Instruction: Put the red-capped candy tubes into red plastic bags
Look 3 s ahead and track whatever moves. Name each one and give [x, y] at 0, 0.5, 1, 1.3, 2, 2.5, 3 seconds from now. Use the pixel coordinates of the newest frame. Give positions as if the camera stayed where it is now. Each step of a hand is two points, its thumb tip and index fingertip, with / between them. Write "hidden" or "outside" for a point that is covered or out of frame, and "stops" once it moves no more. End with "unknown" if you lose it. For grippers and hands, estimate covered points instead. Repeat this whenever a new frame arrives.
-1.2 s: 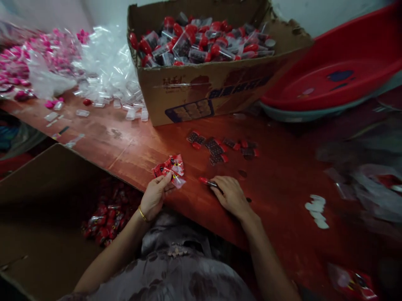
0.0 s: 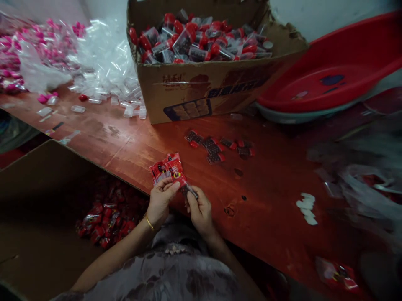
red plastic bag: [178, 176] [171, 174] [164, 175] [141, 179] hidden hidden hidden
red-capped candy tube: [188, 190] [183, 184] [169, 180] hidden hidden hidden hidden
red plastic bag: hidden hidden hidden hidden [161, 173] [174, 165] [173, 160]
left hand: [180, 184]/[172, 179] [182, 180]/[183, 180] [176, 180]/[179, 182] [155, 184]/[158, 184] [156, 169]/[158, 164] [173, 164]/[174, 164] [173, 164]/[171, 151]
right hand: [189, 193]/[183, 189] [182, 189]/[178, 190] [173, 188]/[174, 186] [152, 188]/[158, 187] [201, 185]/[202, 172] [191, 183]/[187, 177] [173, 167]/[169, 166]

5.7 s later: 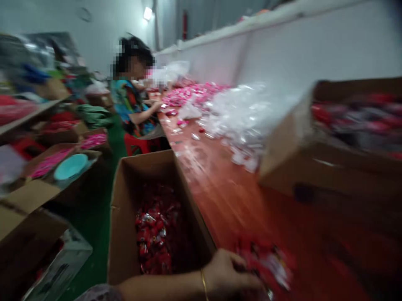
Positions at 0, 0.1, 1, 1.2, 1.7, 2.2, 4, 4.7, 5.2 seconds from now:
red plastic bag: [261, 276] [258, 277] [262, 252] [269, 259] [287, 297] [282, 279] hidden hidden hidden
red plastic bag: hidden hidden hidden hidden hidden hidden [244, 245] [262, 248] [283, 250]
left hand: [264, 285]/[261, 281] [269, 283]/[257, 285] [263, 246]/[258, 252] [274, 259]/[266, 266] [295, 296]/outside outside/[288, 300] [173, 207]/[163, 195] [267, 247]/[262, 249] [294, 268]/[291, 241]

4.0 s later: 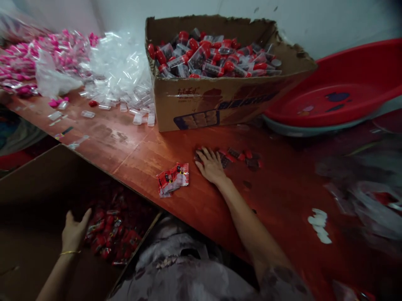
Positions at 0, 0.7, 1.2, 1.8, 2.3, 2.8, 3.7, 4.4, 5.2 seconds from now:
red plastic bag: [167, 182] [175, 176] [178, 170] [182, 178] [184, 179] [178, 181] [184, 185] [179, 182] hidden
red-capped candy tube: hidden [210, 179] [210, 179] [210, 179] [214, 173] [205, 184] [195, 197] [190, 190] hidden
left hand: [99, 205]/[84, 202] [174, 174]/[174, 177] [181, 176]/[177, 162] [187, 182]/[184, 181] [187, 176]/[182, 182] [176, 178]/[179, 182] [191, 193]/[187, 189] [186, 188]/[185, 189] unknown
right hand: [197, 161]/[197, 152] [200, 196]/[197, 189] [185, 176]/[180, 175] [190, 183]/[185, 182] [205, 178]/[206, 176] [206, 188]/[206, 185] [201, 199]/[197, 197] [191, 196]/[188, 192] [214, 190]/[217, 182]

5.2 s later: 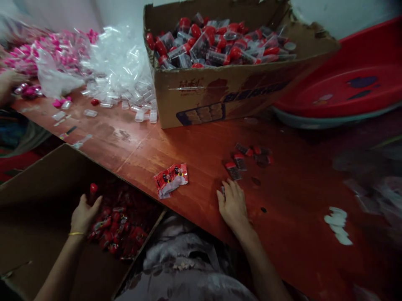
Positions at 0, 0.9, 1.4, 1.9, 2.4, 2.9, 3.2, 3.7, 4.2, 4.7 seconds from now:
red plastic bag: [175, 178] [173, 174] [180, 168] [181, 173] [182, 178] [184, 182] [189, 184] [194, 188] [192, 181] [187, 179]
red-capped candy tube: [224, 191] [224, 191] [224, 191] [224, 191] [210, 178] [211, 186] [216, 204] [212, 203] [210, 201] [206, 199]
right hand: [220, 187]/[223, 179] [181, 172]/[176, 168] [184, 176]/[183, 165] [187, 180]/[183, 187] [220, 180]/[205, 170] [212, 191]/[211, 183] [218, 210]/[216, 197] [212, 210]/[211, 198] [205, 203]/[207, 193] [201, 203]/[205, 191]

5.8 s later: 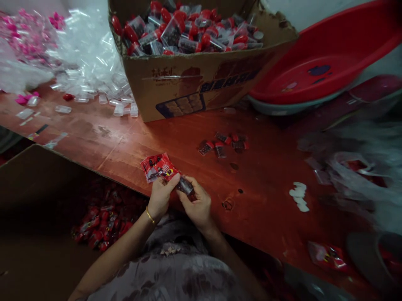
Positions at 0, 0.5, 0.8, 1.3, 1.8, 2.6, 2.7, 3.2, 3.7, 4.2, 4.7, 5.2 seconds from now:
red plastic bag: [168, 171] [168, 167] [168, 171] [97, 186] hidden hidden hidden hidden hidden hidden hidden hidden
red-capped candy tube: [183, 185] [180, 178] [176, 178] hidden hidden hidden hidden hidden hidden hidden hidden hidden
red plastic bag: hidden hidden hidden [162, 164] [164, 164] [172, 165] [173, 168] [174, 173] [173, 173] [174, 173] [173, 174] [176, 179]
red-capped candy tube: [205, 148] [205, 148] [205, 148] [200, 160] [196, 170] [199, 172] [199, 172] [199, 172] [196, 172] [201, 181] [197, 187] [192, 196]
left hand: [181, 175]/[180, 177] [180, 174]/[180, 176] [180, 179]/[180, 180] [112, 194]/[111, 192] [161, 166]/[160, 157] [174, 173]/[172, 159] [176, 174]/[174, 166] [177, 174]/[173, 175] [173, 171]/[172, 175] [172, 171]/[170, 176] [170, 171]/[169, 176] [176, 177]/[174, 179]
right hand: [179, 189]/[181, 178] [182, 189]/[183, 177] [181, 186]/[183, 181] [195, 153]/[199, 146] [191, 179]/[194, 168] [178, 170]/[171, 173] [179, 173]/[172, 177] [185, 174]/[179, 181] [195, 174]/[200, 172] [206, 178]/[199, 176] [196, 193]/[194, 179] [192, 202]/[186, 191]

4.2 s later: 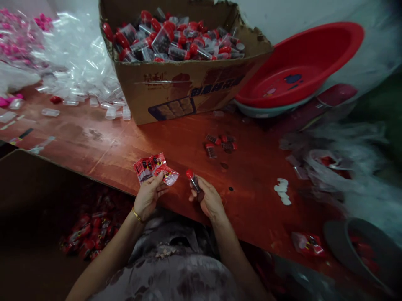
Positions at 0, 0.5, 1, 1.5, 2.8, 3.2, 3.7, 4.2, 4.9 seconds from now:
red plastic bag: [167, 175] [166, 175] [170, 181] [172, 182] [164, 173] [170, 175] [164, 177] [33, 214] hidden
red-capped candy tube: [193, 181] [189, 187] [185, 196] [187, 193] [177, 186] [179, 186] hidden hidden hidden
red-capped candy tube: [210, 150] [210, 150] [210, 150] [210, 150] [210, 150] [210, 150] [210, 150] [200, 157] [188, 168]
left hand: [165, 172]/[164, 178] [163, 172]/[163, 178] [169, 178]/[167, 181] [170, 179]/[170, 179] [175, 179]/[178, 177] [179, 183]/[183, 180] [172, 182]/[177, 182] [52, 207]/[34, 206] [158, 166]/[160, 165]
right hand: [198, 178]/[192, 177] [189, 193]/[187, 180] [185, 202]/[179, 192] [186, 198]/[182, 188] [177, 193]/[175, 187] [179, 189]/[176, 189] [166, 190]/[176, 195] [203, 163]/[200, 153] [186, 180]/[183, 173]

